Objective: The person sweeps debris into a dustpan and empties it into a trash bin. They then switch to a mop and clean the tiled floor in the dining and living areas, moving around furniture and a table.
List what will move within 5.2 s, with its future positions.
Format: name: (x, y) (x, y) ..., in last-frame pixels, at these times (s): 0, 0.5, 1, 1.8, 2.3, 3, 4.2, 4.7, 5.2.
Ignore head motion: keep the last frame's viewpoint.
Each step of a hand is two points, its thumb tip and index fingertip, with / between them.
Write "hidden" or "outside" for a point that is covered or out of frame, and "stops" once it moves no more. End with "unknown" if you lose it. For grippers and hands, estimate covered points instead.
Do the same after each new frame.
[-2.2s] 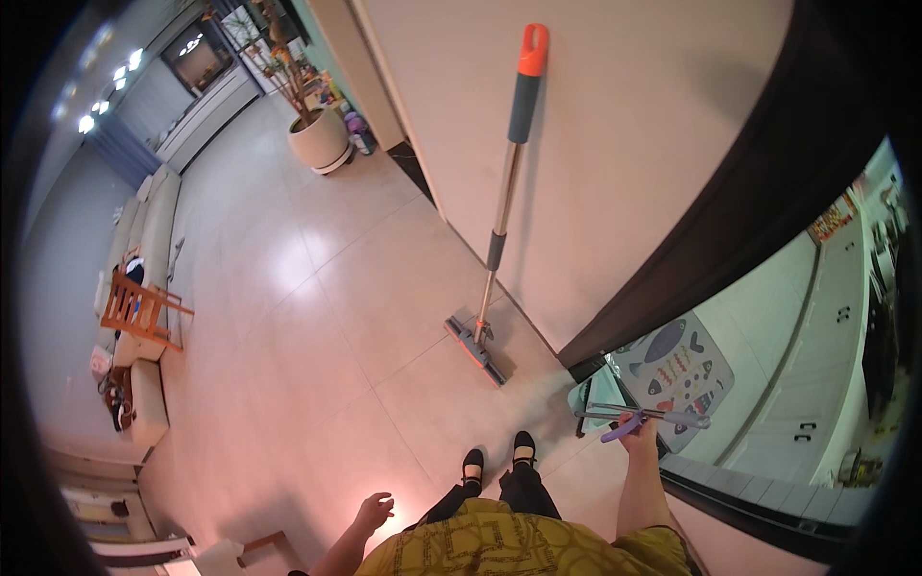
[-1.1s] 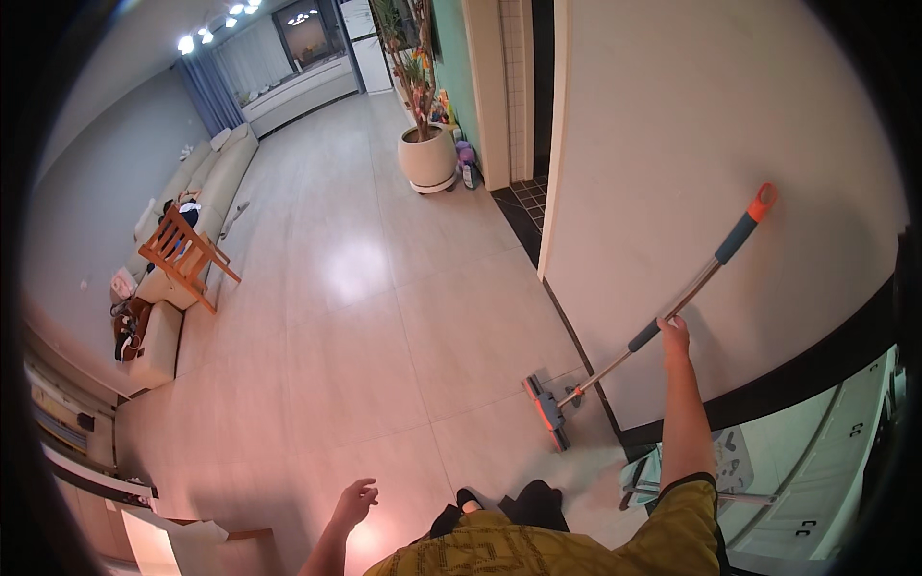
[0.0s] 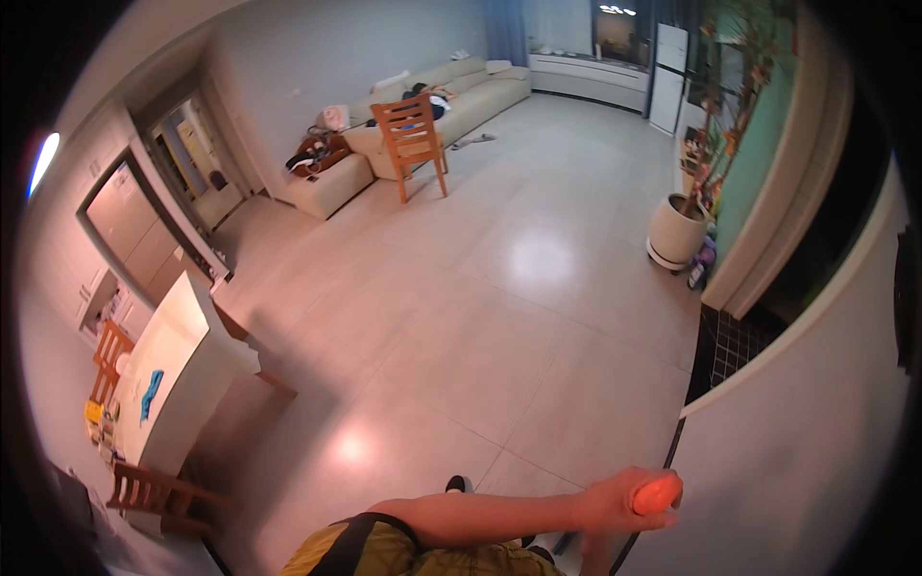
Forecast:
orange and gray sponge mop: (605, 536) (518, 437) (450, 344) (377, 262) (393, 237) (460, 265) (688, 509) outside (729, 556)
left hand: (671, 519)/(666, 502) (485, 374)/(486, 362) (359, 268)/(351, 262) (284, 239)/(274, 236) (315, 185)/(304, 187) (394, 169)/(384, 133) (754, 533)/(747, 513) (776, 550)/(775, 544) (765, 550)/(775, 539)
right hand: (583, 501)/(586, 501) (562, 473)/(558, 473) (513, 393)/(515, 394) (413, 303)/(414, 305) (424, 285)/(425, 288) (503, 340)/(502, 342) (657, 521)/(662, 514) (613, 568)/(611, 561) outside

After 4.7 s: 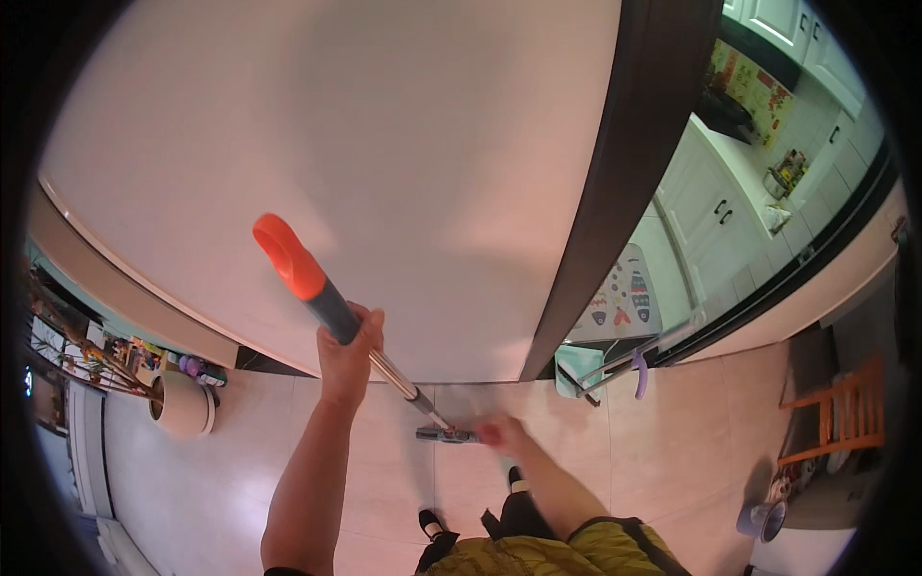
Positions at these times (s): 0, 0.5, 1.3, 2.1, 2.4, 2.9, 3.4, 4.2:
orange and gray sponge mop: (421, 402) (409, 374) (418, 370) stops
mint green long-handled dustpan: (578, 370) (578, 370) hidden (341, 508) (284, 559) outside outside outside
gray-handled broom: (624, 367) (624, 367) hidden (334, 573) outside outside (240, 559) outside
left hand: (369, 321)/(360, 331) (392, 298)/(376, 289) (392, 555)/(383, 548) outside outside outside outside outside
right hand: (489, 417)/(482, 425) (656, 339)/(646, 345) (559, 424)/(554, 428) outside outside outside (242, 566)/(243, 564) outside

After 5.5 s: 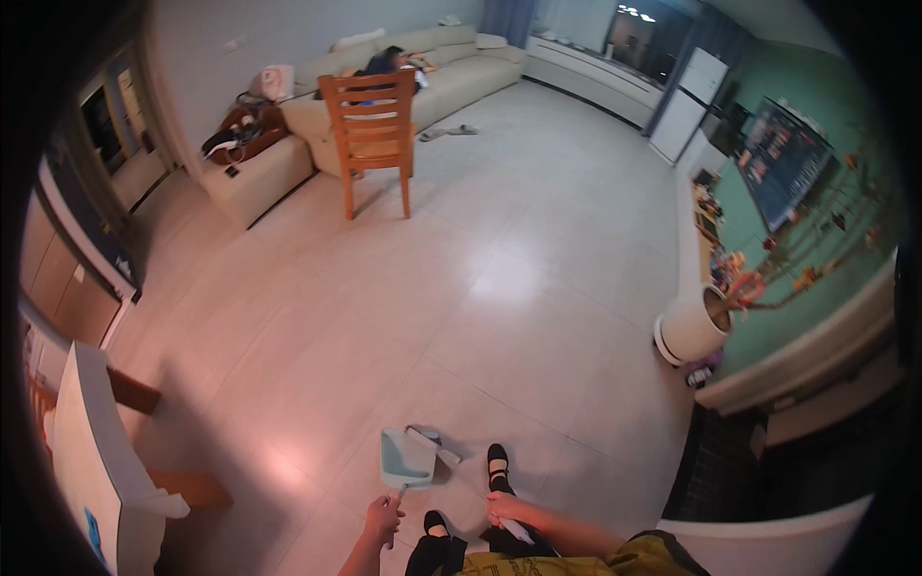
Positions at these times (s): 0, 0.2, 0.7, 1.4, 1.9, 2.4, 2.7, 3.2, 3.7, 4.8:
mint green long-handled dustpan: (408, 458) (413, 458) (489, 473) outside outside outside outside stops
gray-handled broom: (473, 488) (470, 498) (500, 559) outside outside outside outside outside stops
left hand: (398, 498)/(399, 507) (420, 512)/(417, 516) (477, 559)/(482, 538) outside outside outside outside outside outside outside
right hand: (485, 506)/(485, 509) (478, 521)/(477, 527) (502, 575)/outside outside outside outside outside outside outside outside

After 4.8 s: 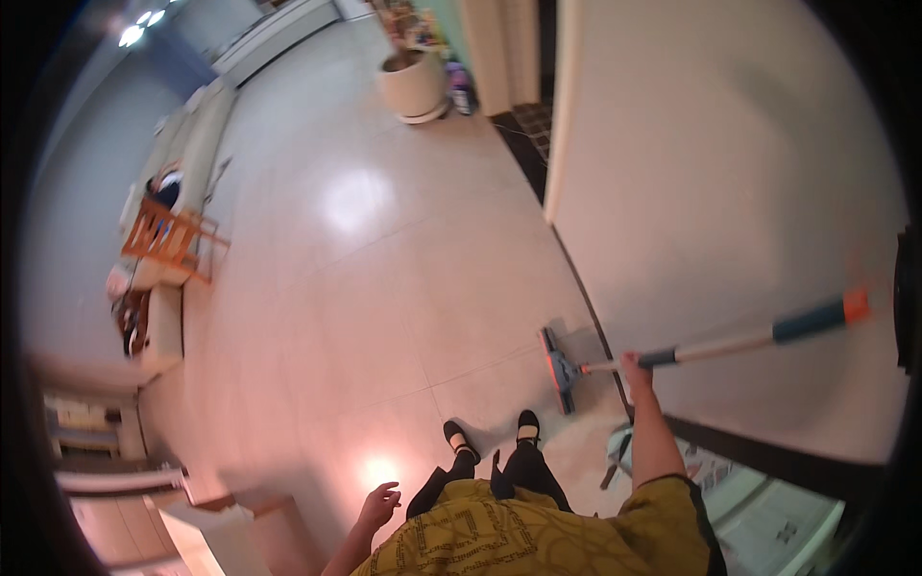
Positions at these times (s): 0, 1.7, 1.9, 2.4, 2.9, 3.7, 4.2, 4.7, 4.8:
orange and gray sponge mop: (657, 357) (174, 361) (165, 371) (173, 397) (156, 406) (140, 430) (145, 444) (160, 473) (162, 476)
left hand: (399, 494)/(398, 486) (137, 397)/(133, 400) (139, 429)/(135, 432) (176, 433)/(179, 436) (166, 418)/(173, 419) (140, 424)/(150, 425) (141, 436)/(148, 436) (150, 464)/(155, 463) (150, 465)/(154, 463)
right hand: (624, 356)/(626, 355) (263, 345)/(268, 336) (245, 353)/(248, 345) (226, 376)/(229, 374) (197, 392)/(198, 395) (171, 431)/(176, 428) (176, 443)/(175, 441) (190, 471)/(190, 468) (193, 473)/(193, 470)

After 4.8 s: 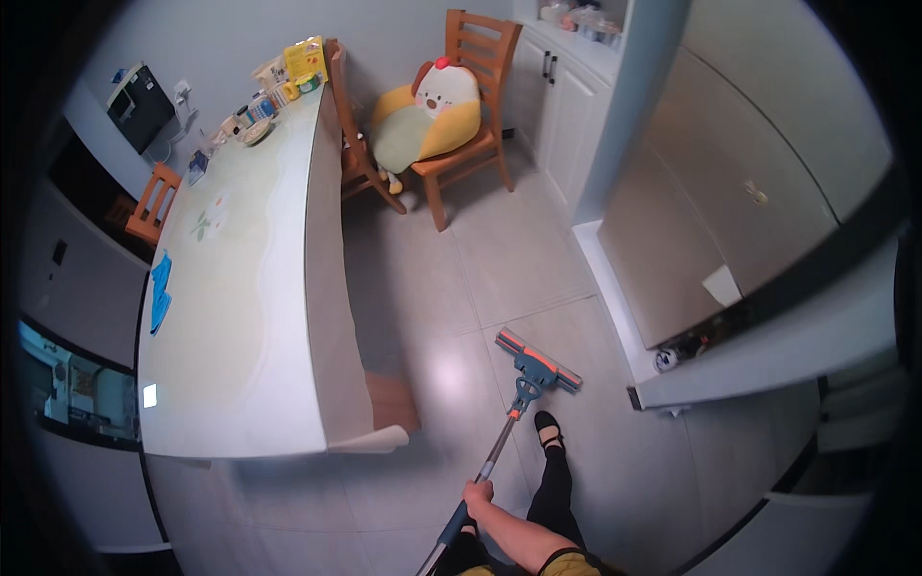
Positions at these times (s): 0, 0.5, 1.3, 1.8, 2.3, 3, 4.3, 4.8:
orange and gray sponge mop: (455, 523) (501, 411) (544, 409) (527, 540) (475, 330) (494, 499) outside (512, 487)
left hand: outside/(429, 573) (492, 573)/outside (532, 574)/(529, 575) outside (516, 488)/(524, 503) (532, 566)/outside outside outside
right hand: (468, 481)/(475, 484) (494, 385)/(507, 385) (536, 399)/(549, 383) (509, 543)/(526, 526) (470, 356)/(490, 334) (487, 514)/(501, 495) outside (487, 472)/(500, 460)

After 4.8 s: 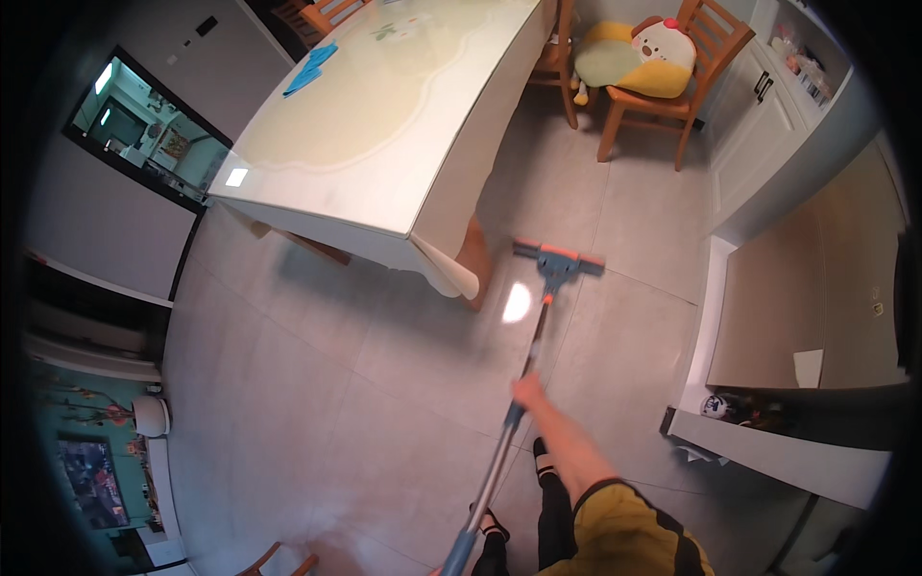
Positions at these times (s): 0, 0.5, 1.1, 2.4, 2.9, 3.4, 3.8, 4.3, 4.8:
orange and gray sponge mop: (516, 409) (448, 522) (458, 536) (481, 556) (646, 571) (743, 555) (685, 567) (753, 541) (751, 545)
right hand: (498, 387)/(516, 385) (441, 514)/(461, 511) (447, 524)/(462, 529) (449, 546)/(449, 549) (618, 549)/(612, 552) (716, 546)/(709, 548) (666, 549)/(666, 556) (738, 529)/(736, 537) (735, 532)/(740, 536)

